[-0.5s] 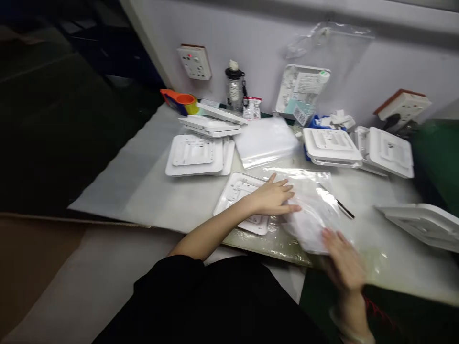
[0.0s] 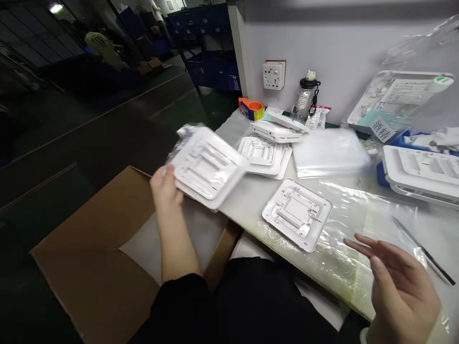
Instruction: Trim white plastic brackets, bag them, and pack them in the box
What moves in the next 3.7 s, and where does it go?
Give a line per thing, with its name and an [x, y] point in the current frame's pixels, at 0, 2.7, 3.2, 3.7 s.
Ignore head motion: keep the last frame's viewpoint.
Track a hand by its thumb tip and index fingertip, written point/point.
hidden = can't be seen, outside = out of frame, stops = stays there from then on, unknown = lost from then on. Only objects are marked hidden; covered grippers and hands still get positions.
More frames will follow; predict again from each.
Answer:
white plastic bracket: [297, 214] hidden hidden outside
clear plastic bag: [351, 234] [329, 237] [334, 232] [333, 232]
left hand: [185, 165]/[188, 172] [301, 222]/[308, 231] [314, 189]/[322, 183] [323, 244]/[331, 240]

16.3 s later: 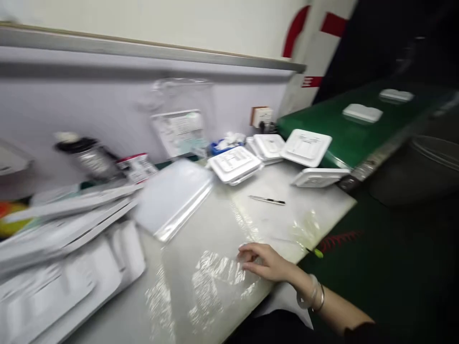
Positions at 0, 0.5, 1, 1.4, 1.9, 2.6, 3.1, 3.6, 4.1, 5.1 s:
white plastic bracket: [320, 177] [314, 179] [225, 293] [203, 256] [197, 267] [200, 284] [198, 282] [201, 279] [199, 279] [201, 271]
white plastic bracket: [306, 147] [306, 147] [306, 147] [310, 150] [284, 209] [266, 236] [259, 237] [253, 239] stops
right hand: [246, 264]/[238, 253] [317, 178]/[323, 177] [253, 284]/[248, 271] [314, 154]/[302, 165] [305, 212]/[292, 208] [281, 238]/[281, 224] [275, 235]/[277, 219] [259, 278]/[251, 265] [256, 230]/[255, 215] [303, 222]/[292, 216]

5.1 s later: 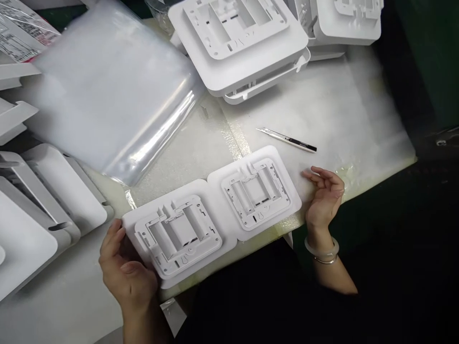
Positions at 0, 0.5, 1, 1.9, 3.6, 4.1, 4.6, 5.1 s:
white plastic bracket: [179, 232] [184, 237] [175, 243] [166, 244] [137, 291] [186, 233] [179, 246] [179, 246]
white plastic bracket: [254, 192] [254, 192] [254, 192] [254, 192] [318, 195] [268, 190] [249, 218] [249, 218]
small white wiping pad: [176, 40] [176, 40] [176, 40] [176, 40] [176, 40] [176, 40] [176, 40] [135, 33]
left hand: [139, 264]/[119, 229] [132, 272]/[124, 235] [116, 282]/[113, 240] [114, 280]/[105, 246] outside/[78, 290] [140, 250]/[140, 229] [110, 287]/[63, 256] [132, 220]/[147, 220]
right hand: [340, 192]/[322, 174] [349, 194]/[326, 178] [339, 187]/[317, 179] [334, 183]/[310, 174] [388, 208]/[315, 178] [288, 161]/[283, 164] [262, 175]/[260, 155] [132, 71]/[144, 64]

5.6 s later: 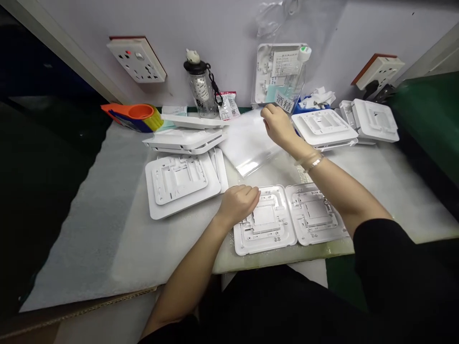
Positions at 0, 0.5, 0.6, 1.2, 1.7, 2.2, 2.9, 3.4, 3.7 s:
small white wiping pad: [264, 115] [285, 191] [274, 190] [264, 194] [257, 195] [276, 207] [305, 208] [292, 223] [297, 219]
left hand: [258, 191]/[253, 199] [261, 202]/[255, 206] [259, 203]/[255, 205] [258, 200]/[255, 202] [252, 199]/[252, 201] [240, 247]/[239, 256] [202, 245]/[193, 268] [275, 264]/[270, 219] [274, 253]/[270, 215]
right hand: [267, 120]/[259, 120] [284, 196]/[281, 190] [276, 198]/[271, 188] [267, 195]/[267, 196] [257, 199]/[256, 197] [280, 212]/[274, 204] [305, 213]/[301, 203] [296, 231]/[287, 220] [299, 227]/[294, 218]

